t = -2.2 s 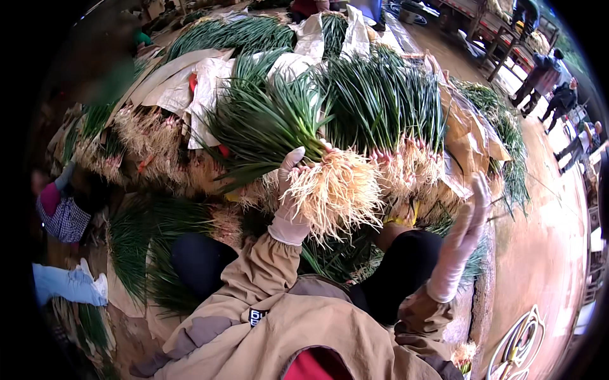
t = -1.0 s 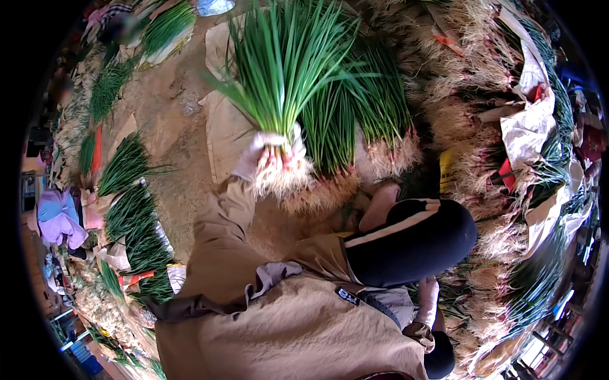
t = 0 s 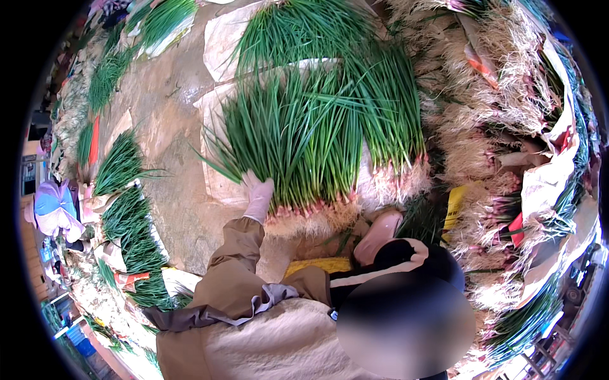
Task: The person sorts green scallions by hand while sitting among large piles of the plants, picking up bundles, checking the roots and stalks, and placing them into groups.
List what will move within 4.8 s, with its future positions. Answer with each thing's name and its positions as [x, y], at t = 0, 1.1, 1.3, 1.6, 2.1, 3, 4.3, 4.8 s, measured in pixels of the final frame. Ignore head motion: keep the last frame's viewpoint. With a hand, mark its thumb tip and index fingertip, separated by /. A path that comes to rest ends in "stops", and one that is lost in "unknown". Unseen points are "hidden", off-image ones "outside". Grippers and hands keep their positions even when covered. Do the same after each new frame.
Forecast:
broken green scallion stalk: hidden [471, 149] [471, 319] [417, 322] hidden hidden hidden hidden
left hand: [269, 178]/[247, 170] [480, 110]/[501, 88] [467, 332]/[466, 336] [421, 313]/[423, 301] [359, 177]/[360, 176] [418, 326]/[409, 322] [387, 304]/[383, 301] [387, 304]/[384, 301]
right hand: [417, 297]/[419, 294] [415, 308]/[419, 308] [430, 334]/[432, 334] outside [352, 363]/[349, 362] [445, 365]/[438, 362] [433, 346]/[436, 341] [432, 343]/[433, 340]

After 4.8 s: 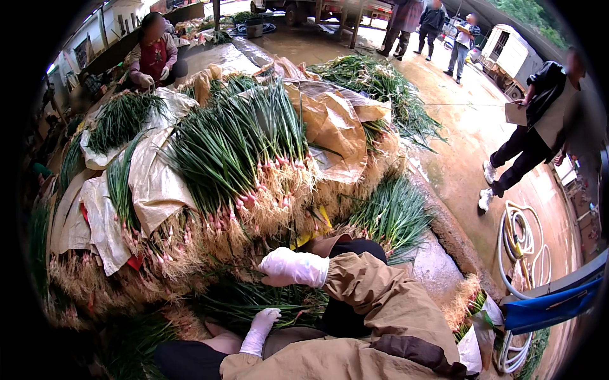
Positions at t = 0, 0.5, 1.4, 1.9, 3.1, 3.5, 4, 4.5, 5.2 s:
small bunch of scallions: hidden hidden hidden hidden [221, 240] [220, 244] [219, 252] [216, 254] [194, 269]
left hand: [276, 312]/[279, 312] [277, 314]/[280, 314] [284, 299]/[286, 296] [263, 259]/[270, 253] [242, 273]/[250, 278] [230, 273]/[243, 280] [225, 274]/[239, 272] [231, 275]/[241, 266] [224, 278]/[227, 268]
right hand: [266, 280]/[269, 273] [264, 282]/[267, 274] [265, 283]/[267, 274] [255, 162]/[269, 162] [225, 259]/[233, 256] [227, 249]/[225, 261] [250, 284]/[251, 280] [266, 280]/[270, 277] [263, 150]/[268, 151]

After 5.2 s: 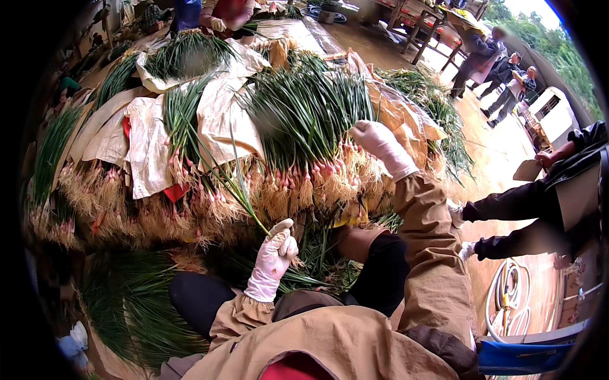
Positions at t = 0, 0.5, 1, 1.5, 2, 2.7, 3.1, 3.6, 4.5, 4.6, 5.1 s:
small bunch of scallions: [253, 215] [268, 211] [260, 219] [244, 218] [265, 214] [261, 220] [267, 219] [271, 219] [248, 210] [258, 207] [263, 211]
left hand: [283, 231]/[290, 222] [297, 221]/[310, 222] [286, 228]/[291, 235] [261, 225]/[271, 217] [287, 227]/[300, 227] [291, 244]/[302, 254] [291, 232]/[300, 236] [301, 239]/[311, 245] [277, 222]/[286, 214] [284, 220]/[292, 211] [287, 220]/[299, 222]
right hand: [353, 130]/[354, 132] [298, 211]/[306, 208] [286, 207]/[291, 206] [289, 212]/[304, 212] [294, 217]/[287, 221] [294, 218]/[288, 229] [291, 204]/[290, 210] [300, 213]/[292, 212] [311, 148]/[320, 153] [314, 164]/[318, 167] [324, 175]/[312, 189]

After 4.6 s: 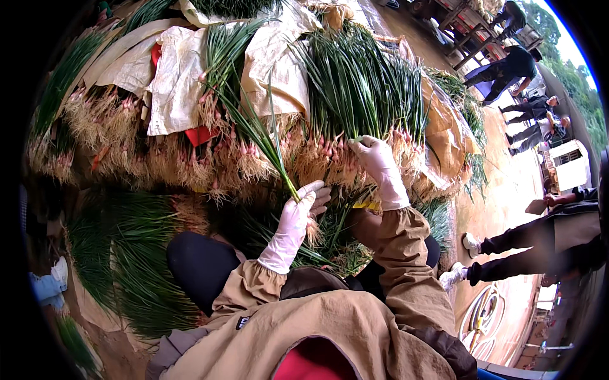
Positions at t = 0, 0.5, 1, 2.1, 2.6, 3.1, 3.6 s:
small bunch of scallions: [284, 173] [292, 179] [293, 184] [289, 183] [291, 180] [281, 171] [271, 171]
single thin scallion: hidden hidden [321, 158] [324, 157] [328, 164] [489, 218] hidden
left hand: [310, 193]/[319, 185] [317, 194]/[328, 199] [321, 202]/[327, 207] [309, 205]/[324, 207] [313, 207]/[316, 216] [310, 192]/[313, 170] [304, 193]/[316, 187]
right hand: [353, 141]/[355, 146] [363, 155]/[347, 167] [320, 181]/[315, 183] [326, 172]/[318, 179] [314, 188]/[304, 199] [473, 222]/[463, 225] [366, 122]/[372, 127]

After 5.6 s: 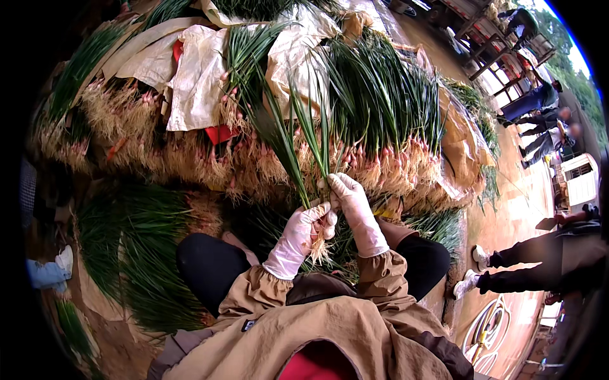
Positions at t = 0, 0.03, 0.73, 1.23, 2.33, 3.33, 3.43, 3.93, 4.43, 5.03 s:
small bunch of scallions: [300, 185] [300, 184] [283, 175] [284, 176] [290, 177] [298, 185] [307, 186] [300, 193] [305, 182] [286, 179]
left hand: [324, 203]/[335, 202] [324, 203]/[334, 202] [308, 194]/[319, 191] [310, 194]/[320, 193] [312, 196]/[321, 194] [316, 204]/[329, 207] [316, 205]/[331, 207] [320, 208]/[332, 209] [320, 203]/[327, 206] [309, 193]/[322, 189]
right hand: [332, 177]/[327, 183] [331, 176]/[326, 182] [368, 128]/[372, 135] [331, 157]/[348, 163] [362, 128]/[368, 134] [332, 209]/[330, 216] [341, 194]/[327, 202] [345, 183]/[346, 189] [336, 195]/[338, 194] [457, 199]/[459, 199]

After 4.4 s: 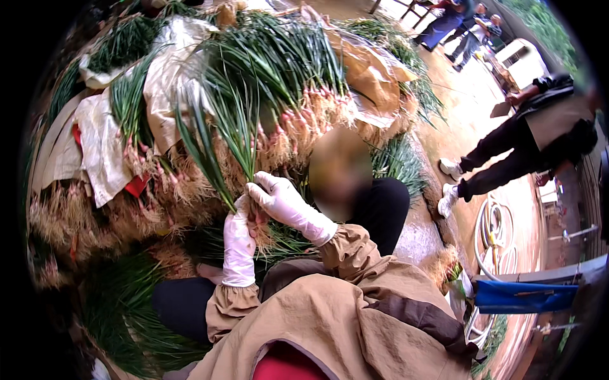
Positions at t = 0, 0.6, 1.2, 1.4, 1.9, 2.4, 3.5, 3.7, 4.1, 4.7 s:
small bunch of scallions: [224, 188] [201, 196] [223, 195] [223, 200] [207, 198] [217, 191] [223, 196] [225, 197] [227, 193] [211, 190]
left hand: [246, 200]/[256, 199] [227, 198]/[238, 188] [249, 203]/[257, 205] [253, 203]/[260, 207] [238, 205]/[251, 193] [248, 198]/[259, 187] [248, 201]/[264, 202] [257, 203]/[264, 205] [253, 201]/[263, 197] [243, 196]/[253, 188]
right hand: [254, 186]/[257, 184] [389, 130]/[393, 128] [249, 183]/[253, 185] [244, 183]/[250, 189] [271, 157]/[283, 158] [285, 100]/[284, 104] [269, 161]/[269, 169] [254, 176]/[254, 175] [251, 156]/[246, 168] [248, 141]/[255, 143]

